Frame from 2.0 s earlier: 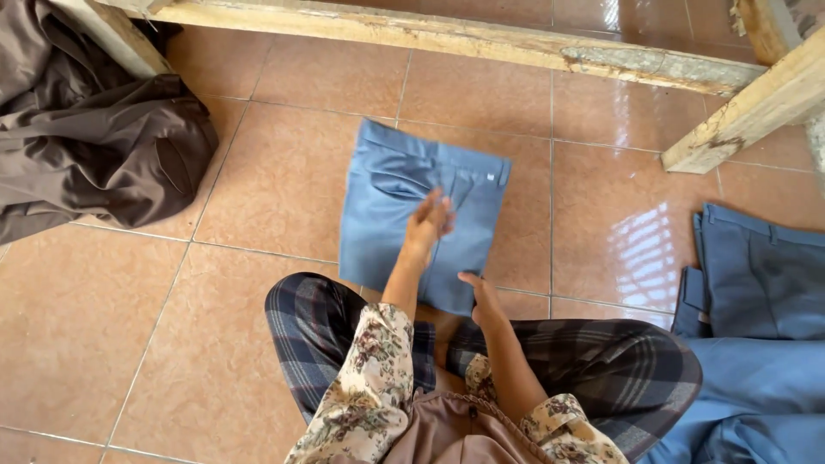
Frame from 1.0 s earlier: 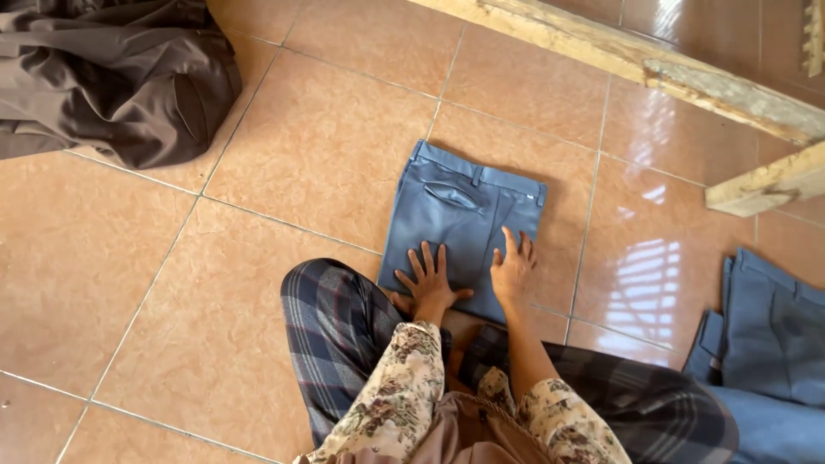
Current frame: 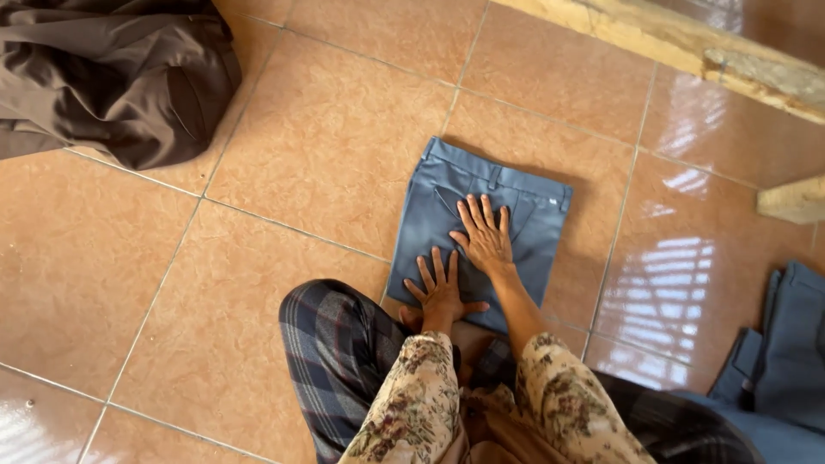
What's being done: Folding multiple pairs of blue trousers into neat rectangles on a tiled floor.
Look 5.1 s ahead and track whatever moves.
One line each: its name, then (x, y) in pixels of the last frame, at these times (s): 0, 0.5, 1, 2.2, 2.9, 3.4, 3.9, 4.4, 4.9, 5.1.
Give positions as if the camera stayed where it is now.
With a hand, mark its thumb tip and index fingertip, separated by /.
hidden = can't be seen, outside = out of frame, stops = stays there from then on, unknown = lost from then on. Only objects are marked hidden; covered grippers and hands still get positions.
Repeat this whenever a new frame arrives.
blue trousers: (480, 235) (480, 235) (478, 236) (408, 220) (195, 303) (190, 322) (171, 320) stops
left hand: (483, 306)/(452, 255) (483, 312)/(448, 260) (472, 300)/(448, 283) (314, 285)/(318, 265) (197, 395)/(176, 396) (169, 422)/(131, 444) (220, 272)/(171, 267) (405, 222)/(373, 193) (650, 337)/(651, 292) outside
right hand: (452, 235)/(459, 204) (523, 270)/(544, 255) (516, 295)/(538, 296) (491, 180)/(500, 164) (265, 273)/(254, 235) (259, 283)/(250, 240) (262, 272)/(258, 231) (442, 246)/(460, 215) (670, 373)/(707, 359) outside

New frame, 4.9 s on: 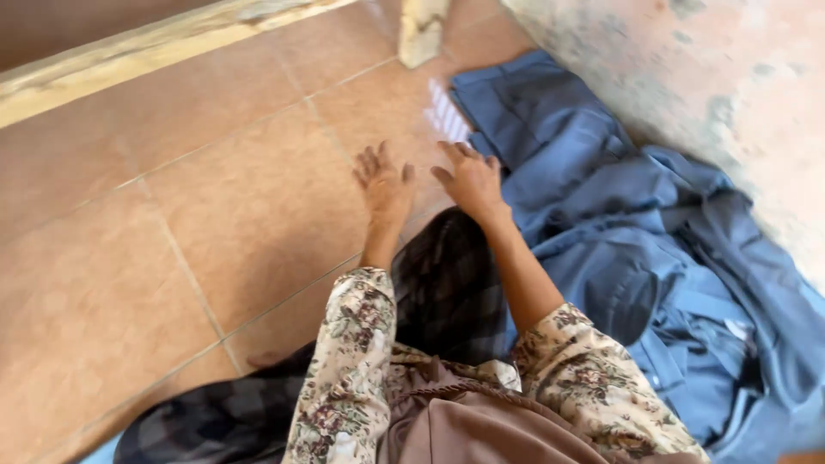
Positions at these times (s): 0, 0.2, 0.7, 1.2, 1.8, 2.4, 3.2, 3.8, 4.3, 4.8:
blue trousers: hidden hidden (744, 270) (702, 311) (658, 320) (607, 296) (614, 165) (432, 199) (426, 202) (367, 218)
left hand: (410, 168)/(381, 145) (532, 187)/(524, 154) (574, 256)/(574, 240) (590, 240)/(575, 225) (604, 241)/(594, 219) (581, 219)/(570, 229) (467, 60)/(459, 84) (349, 128)/(341, 140) (284, 136)/(282, 148) (129, 213)/(135, 219)
right hand: (435, 174)/(440, 145) (547, 191)/(557, 169) (736, 292)/(749, 273) (561, 300)/(565, 267) (757, 340)/outside (601, 254)/(601, 250) (693, 14)/outside (375, 159)/(377, 145) (450, 232)/(464, 206) (422, 201)/(407, 202)

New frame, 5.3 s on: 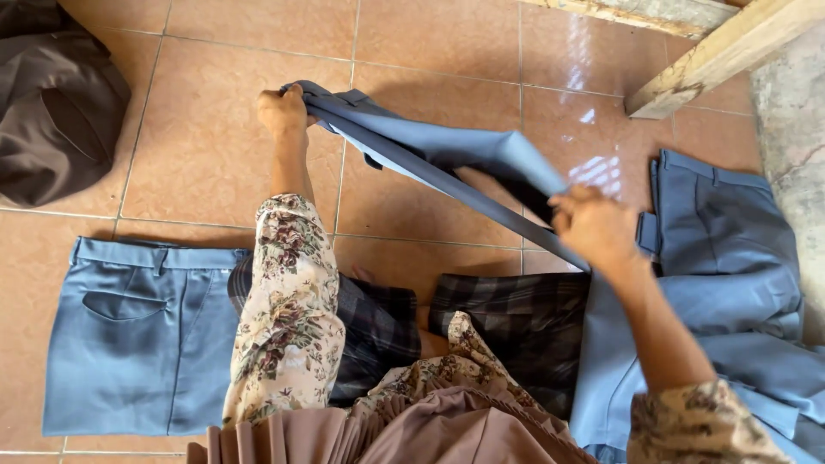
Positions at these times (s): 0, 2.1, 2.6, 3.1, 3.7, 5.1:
blue trousers: (496, 180) (389, 176) (350, 189) (348, 182) (344, 186) (373, 202)
left hand: (295, 85)/(298, 94) (315, 181)/(315, 181) (311, 194)/(312, 186) (366, 229)/(372, 230) (361, 250)/(358, 245) (430, 249)/(433, 238)
right hand: (564, 208)/(560, 202) (455, 262)/(437, 235) (491, 236)/(501, 226) (497, 239)/(511, 226) (503, 252)/(494, 244) (564, 179)/(571, 161)

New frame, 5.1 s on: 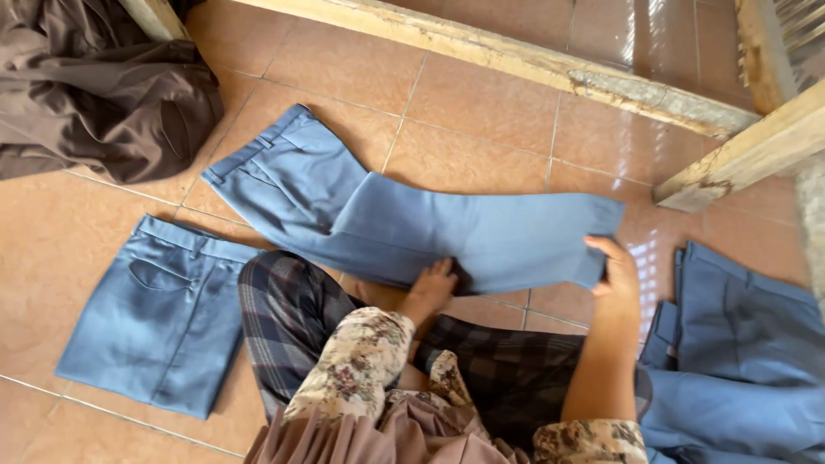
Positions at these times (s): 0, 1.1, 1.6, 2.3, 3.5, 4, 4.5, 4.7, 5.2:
blue trousers: (406, 232) (385, 231) (393, 225) (401, 226) (429, 243) (445, 236) (410, 239) (375, 236) (456, 231)
left hand: (449, 287)/(454, 279) (403, 262)/(395, 249) (390, 268)/(389, 250) (408, 282)/(406, 264) (424, 284)/(417, 289) (393, 257)/(372, 248) (377, 241)/(365, 244) (390, 216)/(370, 210) (436, 276)/(425, 276)
right hand: (586, 243)/(596, 229) (500, 251)/(512, 235) (521, 291)/(525, 289) (544, 264)/(557, 263) (426, 296)/(440, 274) (423, 311)/(438, 265) (450, 309)/(438, 263) (433, 303)/(441, 284) (463, 280)/(468, 283)

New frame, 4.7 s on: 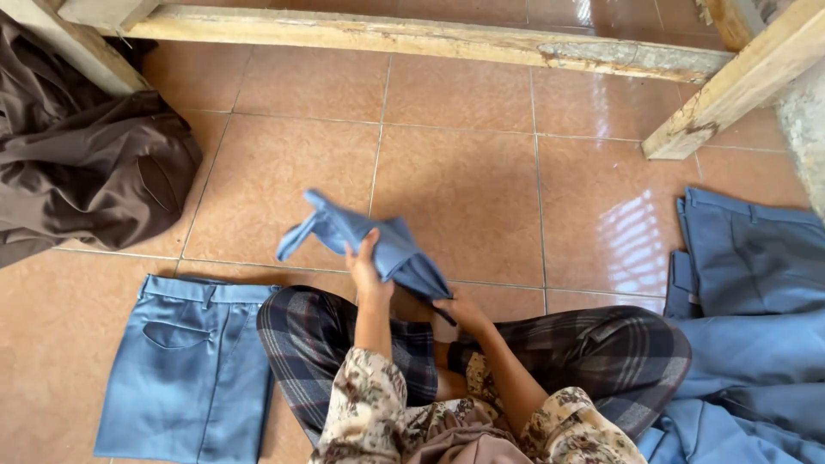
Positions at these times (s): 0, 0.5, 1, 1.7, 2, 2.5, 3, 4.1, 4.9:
blue trousers: (367, 247) (445, 228) (446, 239) (395, 236) (180, 261) (153, 375) (163, 374) (145, 403) (187, 352)
left hand: (378, 226)/(358, 224) (435, 276)/(423, 277) (442, 281)/(422, 281) (325, 276)/(324, 263) (58, 375)/(47, 357) (170, 463)/outside outside outside (399, 219)/(378, 204)
right hand: (437, 302)/(441, 282) (462, 275)/(467, 276) (481, 265)/(488, 274) (458, 192)/(462, 179) (267, 182)/(280, 143) (228, 309)/(215, 289) (243, 310)/(249, 289) (204, 319)/(184, 292) (455, 229)/(466, 206)

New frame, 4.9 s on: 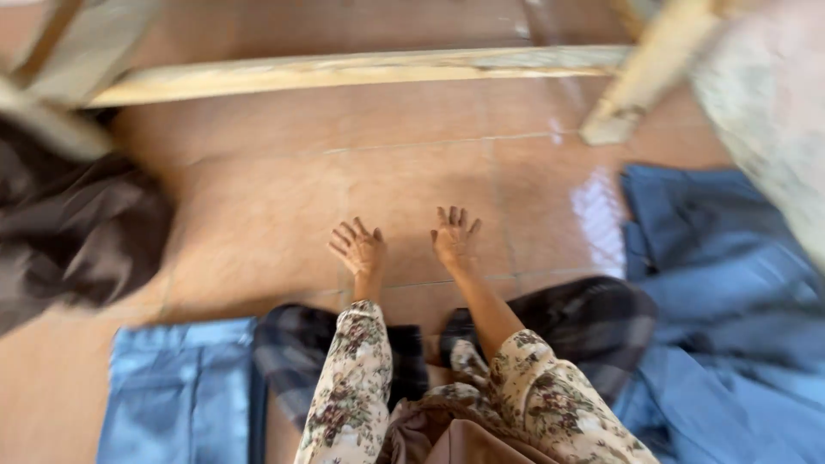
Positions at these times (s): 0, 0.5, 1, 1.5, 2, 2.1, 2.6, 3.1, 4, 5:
blue trousers: hidden outside outside (824, 420) (706, 384) (692, 381) (765, 396) (749, 302) (714, 312) (684, 297)
left hand: (376, 230)/(353, 219) (585, 224)/(574, 197) (681, 428)/(700, 385) (760, 315)/(769, 301) (692, 341)/(727, 334) (660, 371)/(703, 376) (657, 350)/(654, 335) (588, 256)/(591, 247) (526, 217)/(525, 205) (519, 155)/(524, 146)
right hand: (431, 232)/(438, 208) (628, 235)/(644, 218) (785, 427)/(808, 423) outside (791, 351)/(801, 356) (784, 358)/(796, 360) outside (775, 283)/(772, 279) (621, 228)/(626, 222) (586, 266)/(604, 276)

